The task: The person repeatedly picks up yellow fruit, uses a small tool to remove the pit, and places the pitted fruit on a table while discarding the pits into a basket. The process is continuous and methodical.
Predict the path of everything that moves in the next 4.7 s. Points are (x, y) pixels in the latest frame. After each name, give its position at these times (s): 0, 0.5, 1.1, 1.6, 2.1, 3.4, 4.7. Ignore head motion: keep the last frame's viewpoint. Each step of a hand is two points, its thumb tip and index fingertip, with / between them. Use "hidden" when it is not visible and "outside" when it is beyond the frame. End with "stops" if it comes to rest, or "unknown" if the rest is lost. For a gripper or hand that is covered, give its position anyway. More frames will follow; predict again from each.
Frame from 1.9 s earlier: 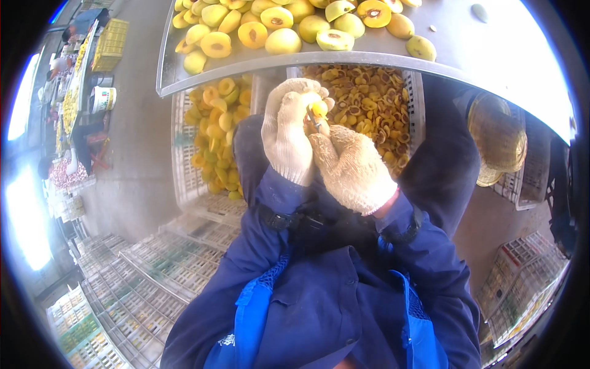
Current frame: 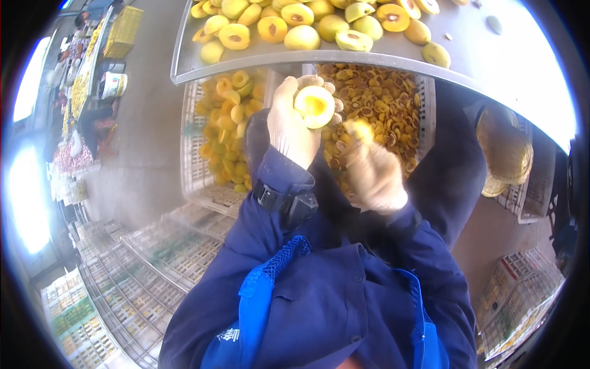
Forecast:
small metal loop pitting tool: (355, 132) (374, 118) (301, 105) (306, 111) (311, 115) (326, 119) (314, 100)
yellow peach half: (212, 52) (217, 50) (284, 90) (298, 97) (305, 97) (318, 102) hidden
yellow peach half: (234, 37) (234, 37) (234, 37) (234, 37) (234, 37) (234, 37) (245, 52)
left hand: (289, 78)/(318, 82) (223, 53)/(207, 44) (268, 66)/(289, 54) (276, 85)/(290, 71) (288, 90)/(302, 78) (311, 87)/(341, 92) (239, 46)/(261, 32)
right hand: (365, 124)/(352, 135) (376, 121)/(361, 146) (297, 133)/(312, 131) (298, 137)/(316, 140) (309, 138)/(316, 135) (334, 131)/(330, 170) (308, 130)/(311, 119)

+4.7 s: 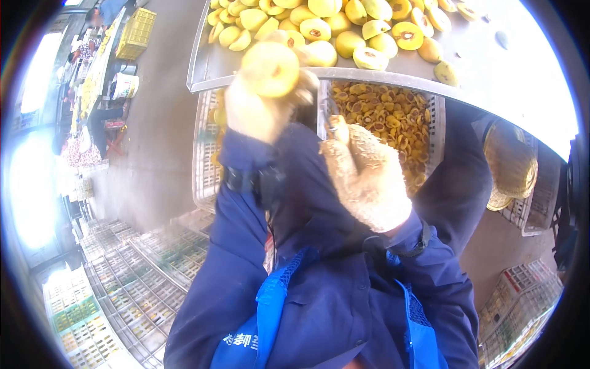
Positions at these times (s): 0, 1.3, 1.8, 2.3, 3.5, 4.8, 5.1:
small metal loop pitting tool: (333, 118) (342, 126) (342, 138) (387, 128) (334, 113) (382, 114) (354, 110)
yellow peach half: (270, 69) (343, 111) (349, 121) hidden hidden hidden hidden
yellow peach half: (291, 41) (291, 41) (291, 41) (291, 41) (338, 100) hidden hidden
yellow peach half: (320, 54) (320, 54) (320, 54) (320, 54) (320, 54) (301, 54) (340, 104)
left hand: (260, 60)/(281, 47) (312, 79)/(349, 88) (328, 84)/(357, 101) (279, 47)/(262, 33) (306, 67)/(331, 67) (277, 32)/(315, 35) (309, 77)/(353, 68)
right hand: (326, 147)/(329, 136) (353, 133)/(340, 175) (355, 132)/(331, 158) (390, 133)/(376, 156) (334, 139)/(341, 139) (377, 133)/(373, 143) (348, 135)/(358, 144)

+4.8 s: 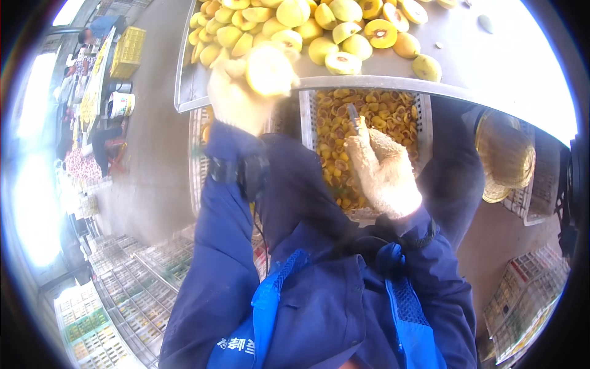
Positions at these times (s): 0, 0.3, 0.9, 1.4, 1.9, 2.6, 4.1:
small metal loop pitting tool: (356, 119) (324, 120) (326, 144) (325, 149) (326, 138) (326, 152) (316, 178)
yellow peach half: (270, 70) (306, 117) (306, 136) (300, 147) (312, 137) (308, 140) (332, 156)
left hand: (242, 53)/(281, 49) (269, 96)/(317, 79) (284, 146)/(302, 90) (311, 167)/(320, 127) (295, 117)/(314, 110) (281, 128)/(306, 111) (321, 120)/(346, 134)
right hand: (351, 139)/(350, 149) (319, 145)/(332, 152) (318, 171)/(332, 173) (317, 158)/(317, 183) (321, 153)/(324, 164) (322, 171)/(333, 175) (311, 180)/(313, 215)

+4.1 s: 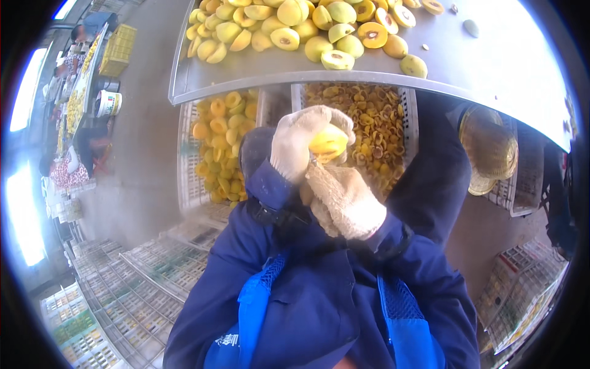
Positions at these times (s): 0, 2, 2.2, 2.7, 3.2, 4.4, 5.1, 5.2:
small metal loop pitting tool: (313, 162) (350, 139) (350, 123) (367, 92) (335, 127) (347, 154) (353, 138) (350, 137)
yellow peach half: (285, 39) hidden (290, 44) (338, 100) (323, 115) (347, 144) hidden hidden
left hand: (319, 107)/(341, 122) (302, 49)/(300, 32) (298, 60)/(298, 53) (326, 85)/(332, 83) (300, 90)/(321, 88) (343, 112)/(352, 135) (232, 53)/(222, 44) (237, 62)/(232, 52)
right hand: (309, 164)/(311, 199) (347, 147)/(347, 168) (346, 141)/(344, 157) (355, 115)/(346, 115) (331, 147)/(333, 152) (350, 152)/(328, 164) (353, 145)/(353, 169) (350, 144)/(351, 168)

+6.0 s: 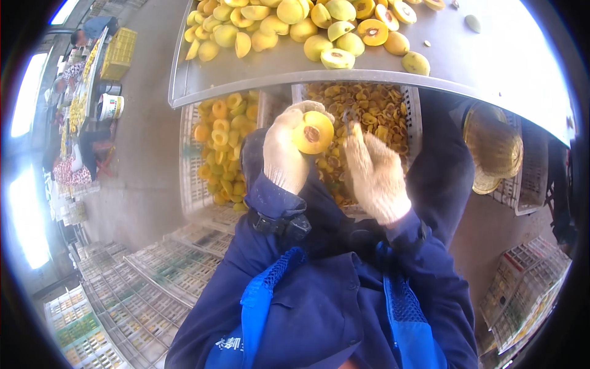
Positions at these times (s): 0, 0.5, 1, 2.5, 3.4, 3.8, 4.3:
small metal loop pitting tool: (352, 125) (321, 147) (326, 155) (318, 107) (316, 116) (329, 131) (346, 148)
yellow peach half: (313, 132) (318, 134) (328, 143) hidden hidden hidden hidden
yellow peach half: (242, 44) (242, 44) (242, 44) (264, 65) (310, 105) (332, 120) (295, 123)
left hand: (294, 109)/(323, 108) (300, 124)/(322, 115) (324, 109)/(344, 131) (253, 47)/(270, 48) (287, 83)/(302, 82) (320, 84)/(340, 112) (286, 96)/(297, 110)
right hand: (340, 144)/(348, 153) (315, 170)/(316, 166) (335, 152)/(337, 197) (321, 131)/(317, 140) (311, 135)/(316, 139) (340, 132)/(331, 171) (352, 153)/(343, 178)

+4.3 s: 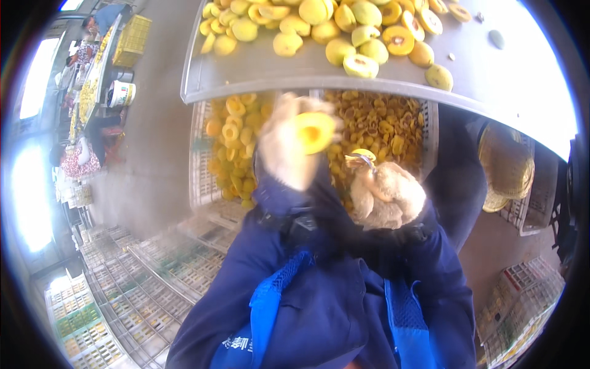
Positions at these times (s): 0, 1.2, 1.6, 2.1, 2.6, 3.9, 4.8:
small metal loop pitting tool: (363, 161) (333, 115) (321, 125) (346, 152) (339, 150) (379, 156) (391, 145)
yellow peach half: (295, 25) (316, 110) (320, 111) (347, 144) (291, 120) (303, 142) hidden
yellow peach half: hidden (275, 37) (275, 37) (275, 37) (275, 37) (275, 37) (285, 68)
left hand: (306, 103)/(315, 117) (292, 109)/(320, 79) (305, 96)/(327, 97) (351, 128)/(359, 140) (282, 97)/(304, 97) (316, 154)/(308, 129) (269, 56)/(291, 48)
right hand: (369, 167)/(357, 190) (330, 135)/(322, 153) (328, 140)/(322, 174) (352, 148)/(347, 189) (344, 164)/(336, 200) (382, 158)/(382, 177) (389, 152)/(379, 171)

